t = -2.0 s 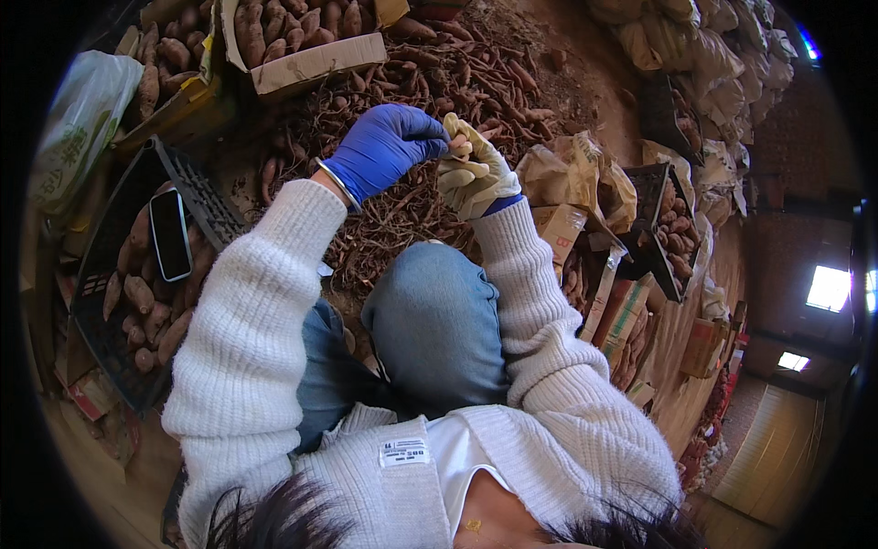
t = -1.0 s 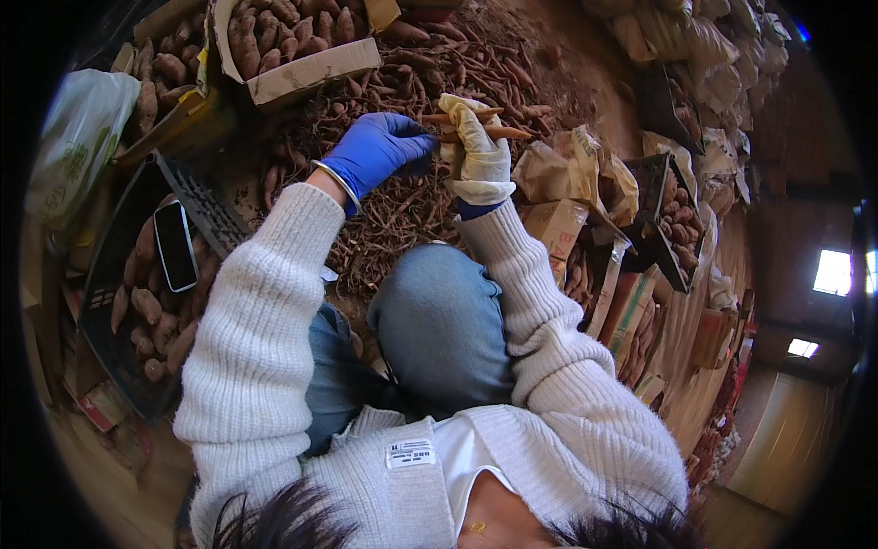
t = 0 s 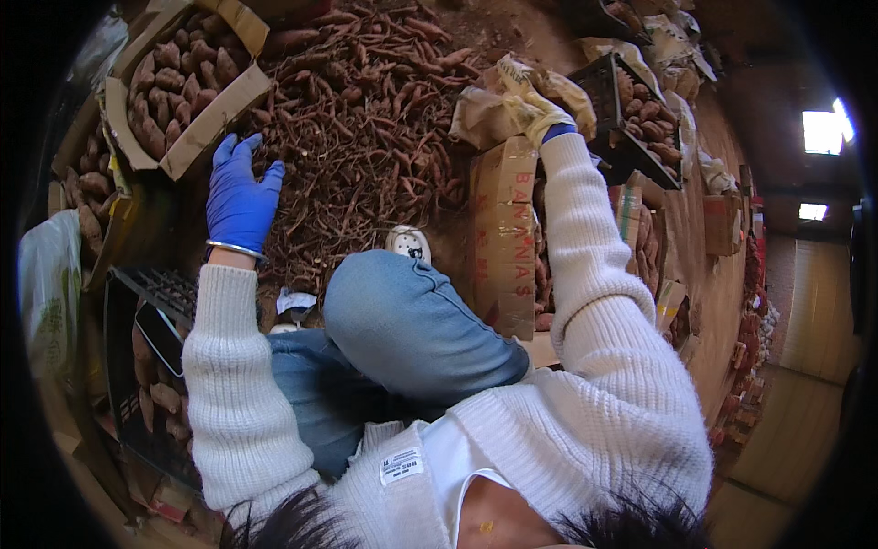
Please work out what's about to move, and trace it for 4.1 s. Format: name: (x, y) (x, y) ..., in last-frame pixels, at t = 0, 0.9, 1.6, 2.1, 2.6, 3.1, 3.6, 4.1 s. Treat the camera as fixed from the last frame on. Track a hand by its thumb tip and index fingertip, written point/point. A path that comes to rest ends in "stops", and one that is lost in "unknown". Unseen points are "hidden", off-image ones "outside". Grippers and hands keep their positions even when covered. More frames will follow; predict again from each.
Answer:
bunch of small thin sweet potatoes: hidden hidden hidden (411, 122) (359, 120) (338, 131) (357, 112) (333, 130)
left hand: (273, 166)/(253, 136) (294, 172)/(281, 150) (296, 180)/(282, 157) (300, 174)/(289, 151) (315, 155)/(308, 151) (323, 145)/(326, 136) (325, 153)/(319, 147) (317, 149)/(327, 142)
right hand: (523, 91)/(515, 89) (414, 185)/(419, 196) (384, 169)/(399, 166) (393, 125)/(397, 127) (365, 107)/(357, 95) (359, 104)/(331, 119) (366, 92)/(336, 101) (348, 95)/(328, 133)

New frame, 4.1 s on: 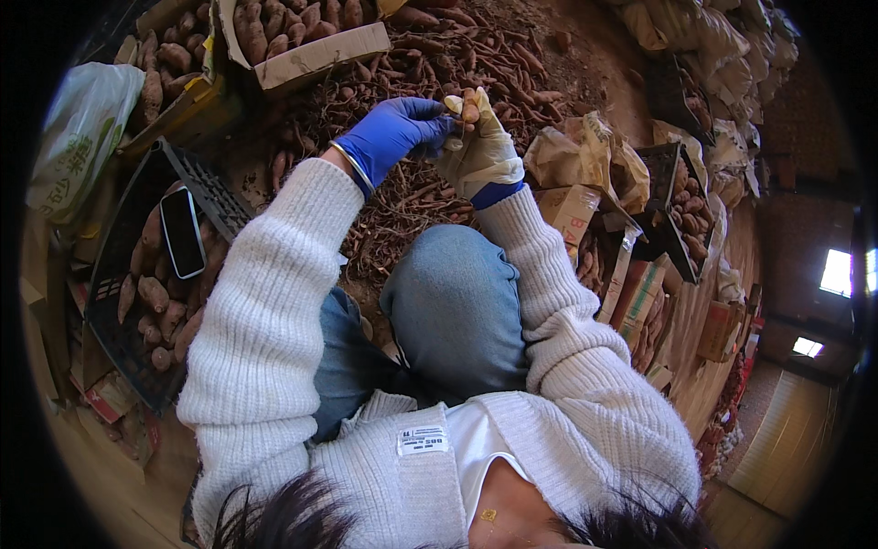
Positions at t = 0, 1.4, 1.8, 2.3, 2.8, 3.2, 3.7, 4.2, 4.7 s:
bunch of small thin sweet potatoes: (469, 111) (480, 113) (480, 108) (473, 103) (445, 112) (445, 131) hidden hidden hidden
left hand: (450, 119)/(455, 118) (457, 124)/(458, 116) (452, 115)/(458, 116) (450, 89)/(458, 77) (430, 106)/(428, 96) (427, 112)/(419, 108) (409, 101)/(398, 98) (389, 102)/(380, 103) (383, 94)/(372, 54)
right hand: (494, 89)/(467, 111) (504, 98)/(481, 100) (512, 101)/(476, 93) (509, 93)/(480, 107) (435, 127)/(427, 125) (433, 130)/(429, 130) (560, 135)/(558, 140) (560, 165)/(553, 156) (435, 196)/(429, 186)

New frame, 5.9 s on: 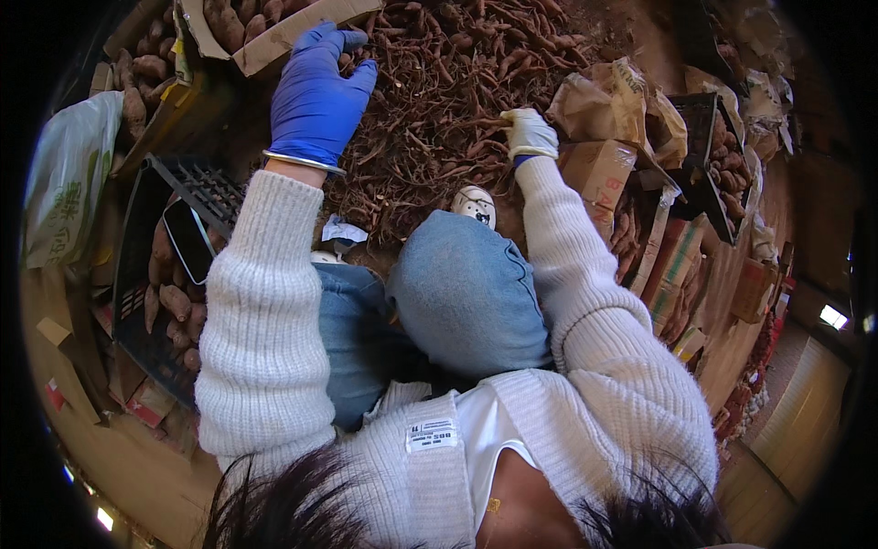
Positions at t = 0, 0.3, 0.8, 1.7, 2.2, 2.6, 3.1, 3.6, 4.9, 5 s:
long slender sweet potato: (495, 124) (479, 101) (467, 101) (488, 72) (494, 78) (475, 103) hidden hidden hidden hidden
left hand: (369, 58)/(357, 40) (415, 96)/(407, 80) (423, 114)/(415, 107) (431, 104)/(429, 106) (429, 95)/(422, 101) (455, 113)/(457, 111) (417, 103)/(411, 101) (382, 121)/(366, 95) (438, 123)/(424, 117) (441, 124)/(427, 121)
right hand: (512, 124)/(509, 115) (509, 115)/(509, 87) (485, 110)/(480, 82) (466, 70)/(451, 58) (476, 72)/(460, 67) (472, 94)/(454, 88) (607, 100)/(603, 89) (497, 141)/(496, 137) (474, 94)/(459, 88) (469, 97)/(461, 93)

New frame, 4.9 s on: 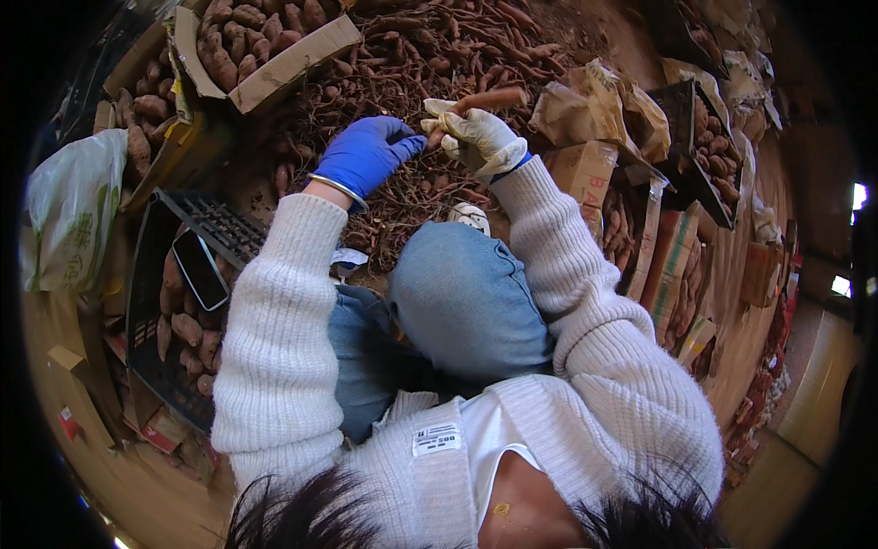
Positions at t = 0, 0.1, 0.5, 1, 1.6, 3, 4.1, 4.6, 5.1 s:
plump sweet potato with long root: hidden hidden hidden hidden hidden outside (330, 88) (339, 90) (357, 80)
left hand: (417, 143)/(405, 139) (420, 143)/(408, 142) (419, 138)/(404, 143) (418, 141)/(406, 142) (408, 140)/(396, 139) (369, 64)/(378, 70) (287, 67)/(311, 60) (308, 65)/(330, 67) (335, 66)/(359, 71)
right hand: (448, 113)/(435, 109) (444, 116)/(437, 113) (446, 109)/(431, 106) (621, 108)/(618, 105) (441, 182)/(448, 178) outside/(388, 7) (375, 52)/(360, 74) (353, 99)/(365, 101) (379, 71)/(381, 79)

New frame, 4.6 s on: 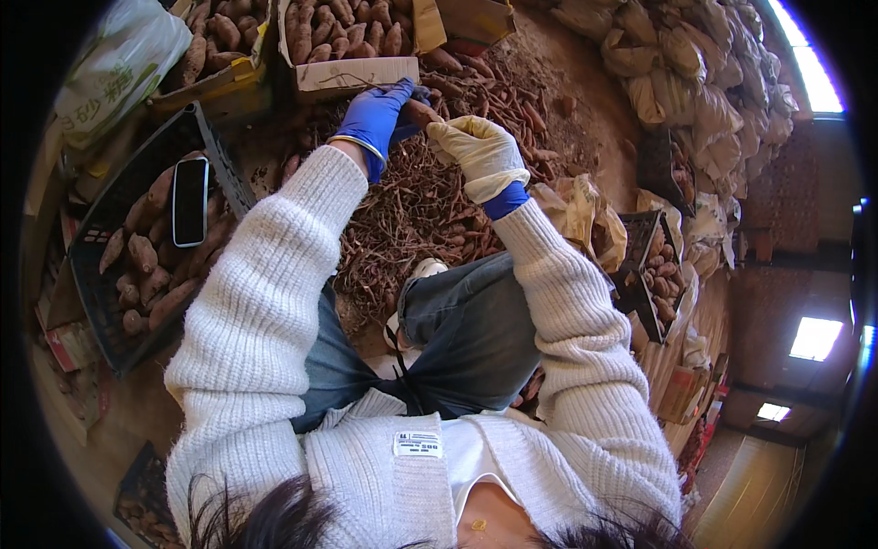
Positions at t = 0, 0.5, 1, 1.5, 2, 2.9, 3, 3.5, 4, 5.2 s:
plump sweet potato with long root: (421, 113) (437, 112) (424, 95) (444, 107) (445, 117) (444, 116) (444, 117) (441, 120) (454, 120) (451, 122)
left hand: (410, 81)/(420, 93) (430, 94)/(440, 107) (406, 78)/(425, 85) (425, 93)/(445, 96) (439, 103)/(446, 99) (428, 102)/(444, 98) (427, 103)/(442, 97) (432, 108)/(446, 101) (437, 105)/(449, 99) (437, 107)/(432, 108)
right hand: (433, 124)/(435, 130) (455, 115)/(452, 122) (487, 97)/(477, 101) (453, 118)/(466, 113) (446, 119)/(459, 101) (480, 101)/(483, 88) (464, 107)/(464, 95) (450, 117)/(452, 117) (436, 130)/(441, 107) (438, 136)/(435, 115)

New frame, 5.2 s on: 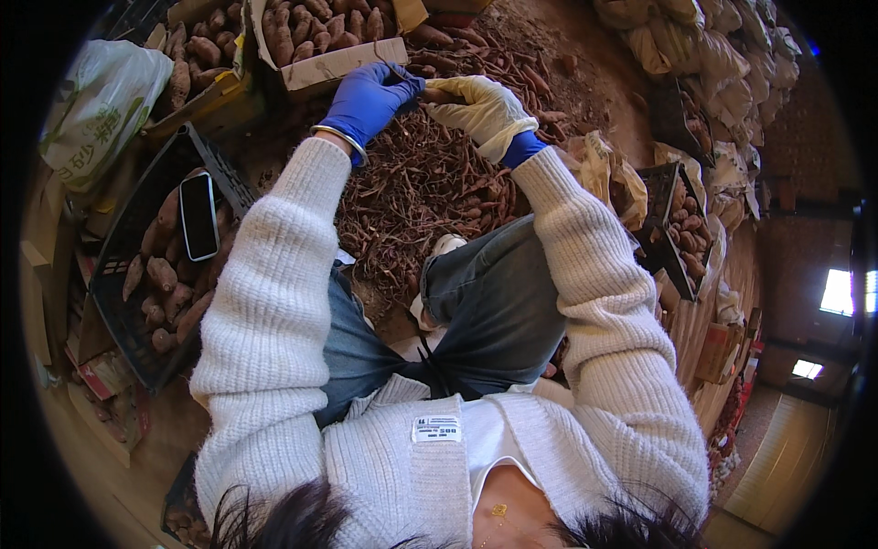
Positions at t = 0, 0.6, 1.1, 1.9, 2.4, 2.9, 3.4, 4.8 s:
plump sweet potato with long root: (438, 95) (455, 80) (446, 84) hidden hidden hidden hidden hidden
left hand: (419, 82)/(416, 84) (397, 80)/(377, 74) (431, 99)/(419, 88) (423, 92)/(413, 86) (419, 97)/(413, 89) (425, 103)/(422, 96) (428, 112)/(422, 106) (424, 115)/(423, 113)
right hand: (427, 111)/(421, 91) (473, 66)/(448, 79) (460, 69)/(438, 86) (613, 160)/(608, 158) (554, 162)/(549, 155) (476, 168)/(473, 163) (454, 170)/(464, 172) (501, 215)/(505, 217)

